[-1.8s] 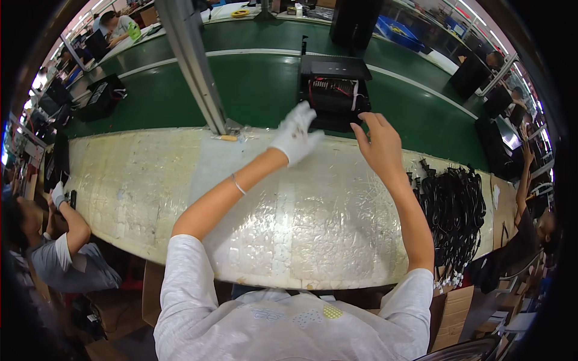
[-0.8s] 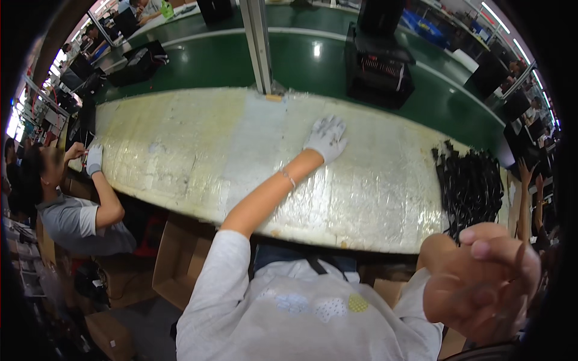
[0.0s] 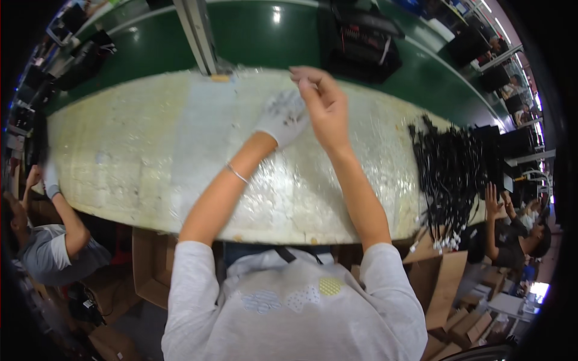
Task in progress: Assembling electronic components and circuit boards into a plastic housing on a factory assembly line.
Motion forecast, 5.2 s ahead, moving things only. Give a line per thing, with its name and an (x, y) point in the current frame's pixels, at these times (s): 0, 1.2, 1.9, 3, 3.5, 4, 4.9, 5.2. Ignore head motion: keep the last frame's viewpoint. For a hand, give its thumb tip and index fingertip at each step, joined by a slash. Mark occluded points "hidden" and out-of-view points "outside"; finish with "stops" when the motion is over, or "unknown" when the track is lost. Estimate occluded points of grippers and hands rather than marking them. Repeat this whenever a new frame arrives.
left hand: (307, 117)/(305, 100) (306, 114)/(305, 97) (303, 113)/(304, 95) (305, 116)/(304, 101) (309, 119)/(306, 103) (309, 120)/(308, 104) (287, 101)/(280, 86) (288, 99)/(282, 85)
right hand: (308, 88)/(303, 78) (307, 294)/(289, 289) (243, 324)/(235, 309) (281, 328)/(249, 323) (474, 286)/(479, 315) (337, 167)/(304, 152) (292, 91)/(297, 78) (293, 89)/(297, 76)

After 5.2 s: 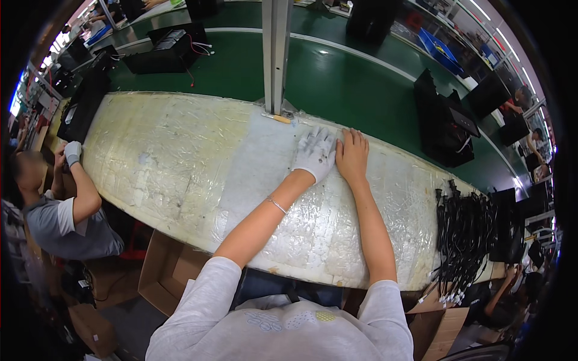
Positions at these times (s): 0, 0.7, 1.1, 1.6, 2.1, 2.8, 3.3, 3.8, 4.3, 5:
black plastic housing with metal heat sinks: (83, 106) (83, 106) (83, 106) (83, 106) (83, 106) (83, 106) (83, 106) (185, 162) (323, 213) (372, 203)
black ribbed cover panel with circuit board: hidden hidden hidden hidden hidden hidden (75, 157) (151, 143) (344, 196) (352, 279)
left hand: (334, 151)/(331, 136) (331, 148)/(329, 133) (330, 149)/(328, 135) (331, 149)/(326, 134) (331, 149)/(327, 132) (334, 150)/(330, 134) (288, 247)/(286, 203) (126, 147)/(114, 141) (328, 167)/(302, 142) (298, 281)/(307, 275)

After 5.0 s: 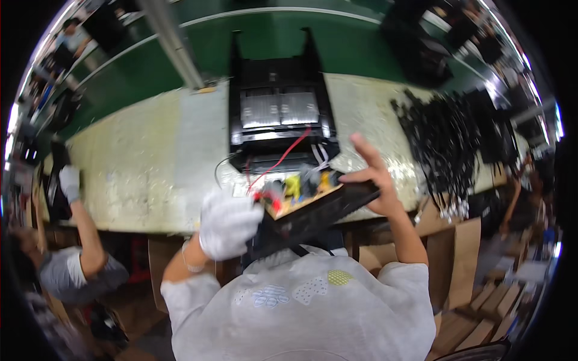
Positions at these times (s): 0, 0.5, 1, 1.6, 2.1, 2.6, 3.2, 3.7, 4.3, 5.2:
black ribbed cover panel with circuit board: (307, 209) (297, 216) stops
black power cord: hidden hidden (369, 140) (321, 125) (321, 143) (326, 145) (326, 137) (325, 140) (320, 148) (318, 152)
left hand: (253, 228)/(252, 216) (263, 252)/(263, 227) (386, 157)/(392, 124) (248, 26)/(265, 46) (276, 36)/(269, 60) (310, 61)/(303, 89) (277, 75)/(285, 99) (274, 79)/(281, 100) (307, 170)/(309, 164) (314, 173)/(317, 171)
right hand: (343, 189)/(340, 171) (416, 154)/(422, 151) (391, 185)/(380, 173) (323, 173)/(315, 163) (325, 183)/(322, 177) (321, 190)/(317, 187) (322, 193)/(317, 190) (323, 196)/(318, 191) (362, 128)/(360, 123) (344, 156)/(344, 147)

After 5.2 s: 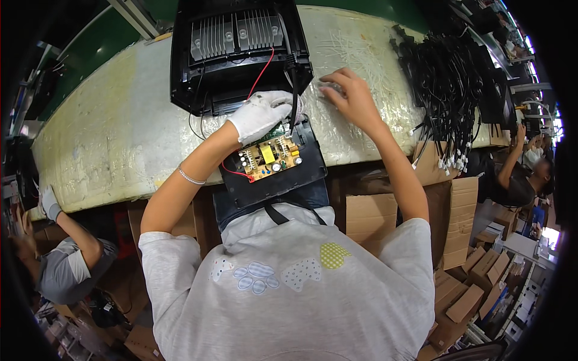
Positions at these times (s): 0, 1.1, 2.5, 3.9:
black power cord: (294, 86) (297, 83) (289, 70) (294, 69)
small white cable tie: (323, 86) (306, 104) (303, 102) (309, 98)
left hand: (290, 109)/(294, 108) (280, 114)/(289, 106) (282, 115)/(300, 99) (306, 98)/(287, 91)
right hand: (326, 90)/(326, 81) (315, 107)/(314, 103) (307, 108)/(309, 101) (312, 106)/(315, 105)

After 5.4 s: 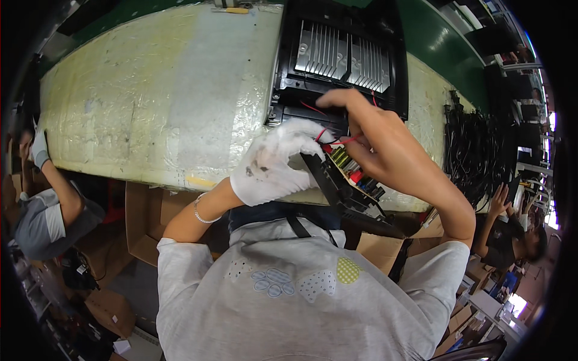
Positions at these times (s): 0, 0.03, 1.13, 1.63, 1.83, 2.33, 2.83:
black plastic housing with metal heat sinks: (341, 63) (341, 63) (341, 63) (341, 63) (341, 63) (341, 63) (332, 90)
black ribbed cover panel with circuit board: (350, 188) (351, 187) (345, 186) (348, 189) (347, 188) (337, 181) (349, 54)
left hand: (323, 185)/(317, 158) (323, 182)/(318, 156) (321, 170)/(318, 145) (317, 170)/(320, 149) (315, 172)/(318, 152) (320, 176)/(324, 148) (333, 33)/outside
right hand: (342, 147)/(337, 123) (345, 145)/(339, 117) (360, 156)/(347, 145) (345, 151)/(340, 142) (349, 158)/(341, 147) (354, 224)/(380, 190) (391, 11)/(393, 14)

